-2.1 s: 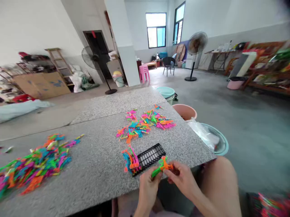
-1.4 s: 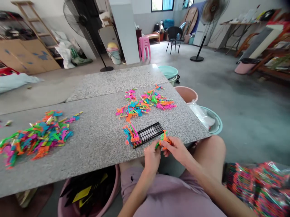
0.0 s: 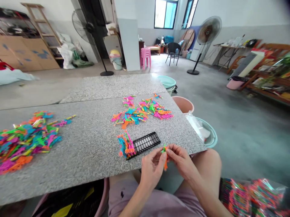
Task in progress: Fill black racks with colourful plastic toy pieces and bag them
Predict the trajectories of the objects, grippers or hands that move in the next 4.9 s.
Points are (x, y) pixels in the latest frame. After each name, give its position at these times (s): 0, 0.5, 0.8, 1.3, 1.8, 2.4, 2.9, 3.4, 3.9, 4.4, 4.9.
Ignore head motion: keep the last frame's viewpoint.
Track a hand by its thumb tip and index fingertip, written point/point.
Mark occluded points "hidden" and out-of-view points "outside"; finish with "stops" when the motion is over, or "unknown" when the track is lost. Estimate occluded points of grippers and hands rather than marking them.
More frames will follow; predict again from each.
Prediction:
green and orange toy guns: (165, 156) (165, 155) (165, 155) (167, 154) (167, 158) (167, 156) (157, 156) (162, 153) (144, 133) (136, 136) (130, 135)
left hand: (166, 154)/(167, 149) (163, 155)/(167, 150) (163, 153)/(168, 152) (168, 156)/(174, 155) (168, 157)/(173, 158) (169, 158)/(173, 164) (166, 156)/(166, 156) (164, 148)/(163, 147) (135, 151)/(135, 143) stops
right hand: (167, 149)/(166, 153) (167, 148)/(166, 151) (168, 151)/(167, 154) (171, 150)/(171, 152) (172, 152)/(172, 153) (171, 152)/(171, 153) (171, 152)/(168, 154) (160, 167)/(164, 168) (142, 140)/(141, 139) (134, 143)/(131, 140) (130, 142)/(127, 140)

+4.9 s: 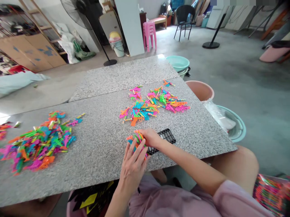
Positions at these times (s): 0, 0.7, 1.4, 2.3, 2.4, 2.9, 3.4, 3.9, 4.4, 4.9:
orange and green toy guns: hidden (161, 121) (154, 145) (141, 142) (141, 142) hidden hidden hidden hidden hidden
pink and blue toy guns: hidden hidden hidden (155, 115) (161, 113) (154, 132) (144, 139) (142, 140) (142, 140) hidden
blue toy guns: hidden hidden hidden hidden hidden hidden (145, 117) (144, 118) (158, 124) (153, 145)
left hand: (147, 156)/(149, 149) (142, 157)/(145, 152) (146, 159)/(147, 151) (144, 156)/(146, 147) (144, 155)/(146, 147) (144, 156)/(147, 148) (144, 157)/(147, 149) (146, 155)/(147, 151) (146, 156)/(147, 155) (146, 156)/(149, 152)
right hand: (141, 142)/(138, 139) (159, 115)/(160, 112) (151, 153)/(151, 151) (161, 114)/(160, 114) (169, 112)/(166, 111) (147, 140)/(146, 138) (142, 139)/(142, 138) (146, 126)/(147, 120) (156, 135)/(156, 133) (151, 151)/(153, 152)

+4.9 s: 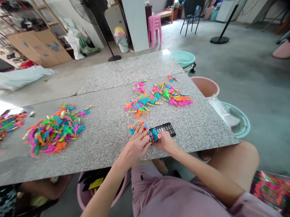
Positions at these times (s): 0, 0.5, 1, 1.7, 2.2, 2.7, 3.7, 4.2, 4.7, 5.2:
blue toy guns: (155, 135) (150, 136) (149, 136) (149, 136) hidden hidden hidden hidden hidden hidden
orange and blue toy guns: hidden hidden (159, 100) (163, 116) (152, 126) (148, 128) hidden hidden hidden hidden
blue toy guns: hidden hidden hidden (148, 103) (148, 103) (148, 103) (161, 132) (153, 136) (152, 134) hidden
pink toy guns: hidden hidden hidden (190, 101) (190, 101) (190, 101) (190, 101) (190, 101) (190, 101) (185, 109)
left hand: (149, 143)/(152, 140) (152, 144)/(153, 135) (151, 143)/(151, 137) (152, 144)/(153, 137) (151, 144)/(152, 138) (152, 144)/(153, 139) (153, 145)/(153, 141) (153, 143)/(156, 130) stops
right hand: (153, 141)/(155, 141) (154, 139)/(153, 138) (162, 109)/(160, 108) (162, 130)/(164, 130) (149, 129)/(148, 128) (145, 127)/(144, 128) (157, 141)/(157, 140) (152, 142)/(152, 136) (187, 100)/(182, 100) (188, 112)/(189, 112)

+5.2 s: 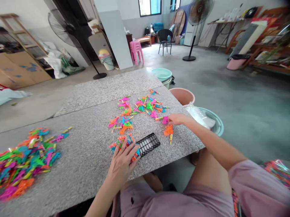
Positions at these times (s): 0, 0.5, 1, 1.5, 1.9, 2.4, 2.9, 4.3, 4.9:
orange toy guns: (169, 132) (159, 133) (136, 138) (136, 141) (136, 141) hidden hidden hidden hidden
pink toy guns: (165, 121) (161, 120) (161, 120) (161, 120) (164, 130) (156, 141) (146, 148) (138, 150) hidden
pink toy guns: (154, 115) (154, 115) (154, 115) (154, 115) (154, 115) (154, 115) (154, 115) (148, 126) (139, 141)
right hand: (170, 122)/(171, 122) (159, 140)/(160, 138) (136, 141)/(134, 140) (146, 125)/(143, 124) (171, 130)/(167, 129) (154, 152)/(153, 152) (144, 155)/(145, 152) (146, 134)/(145, 132) (137, 141)/(136, 142)

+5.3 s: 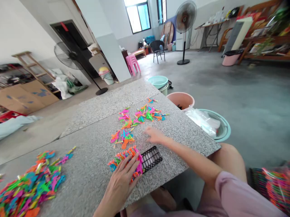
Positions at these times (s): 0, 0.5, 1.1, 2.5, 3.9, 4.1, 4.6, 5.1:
orange and blue toy guns: (160, 117) (163, 125) (150, 163) (140, 161) hidden hidden hidden hidden
green toy guns: hidden (147, 119) (147, 119) (147, 119) (146, 123) (144, 134) (151, 139) (143, 164)
left hand: (139, 174)/(141, 160) (144, 170)/(144, 161) (143, 171)/(145, 160) (140, 169)/(142, 160) (140, 171)/(143, 163) (141, 173)/(143, 166) (141, 171)/(144, 163) (143, 170)/(146, 156)
right hand: (149, 139)/(145, 134) (169, 136)/(168, 134) (148, 169)/(148, 165) (160, 120)/(158, 117) (154, 130)/(149, 128) (150, 131)/(145, 129) (153, 151)/(152, 150) (149, 167)/(147, 164)

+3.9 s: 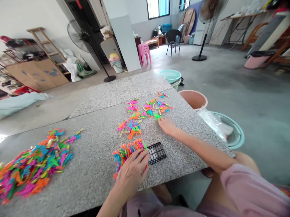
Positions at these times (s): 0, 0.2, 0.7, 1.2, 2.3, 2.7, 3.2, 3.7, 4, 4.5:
green toy guns: (157, 117) (154, 129) (162, 135) (151, 159) (149, 157) (149, 157) (149, 157) hidden hidden hidden
orange and blue toy guns: (165, 110) (165, 110) (165, 110) (165, 110) (166, 127) (171, 137) (153, 143) (148, 145) stops
green and blue toy guns: hidden (150, 114) (150, 114) (150, 114) (150, 114) (150, 114) (150, 114) (150, 114) (148, 113) (153, 129)
left hand: (148, 165)/(152, 157) (148, 166)/(151, 160) (149, 165)/(152, 158) (151, 165)/(155, 151) (149, 165)/(151, 155) stops
right hand: (163, 125)/(158, 123) (159, 126)/(154, 124) (160, 147)/(159, 146) (154, 162)/(152, 158) (169, 122)/(167, 122) (161, 144)/(164, 144) (150, 149)/(148, 147) (146, 149)/(143, 147) (152, 122)/(147, 118) (153, 121)/(152, 123)

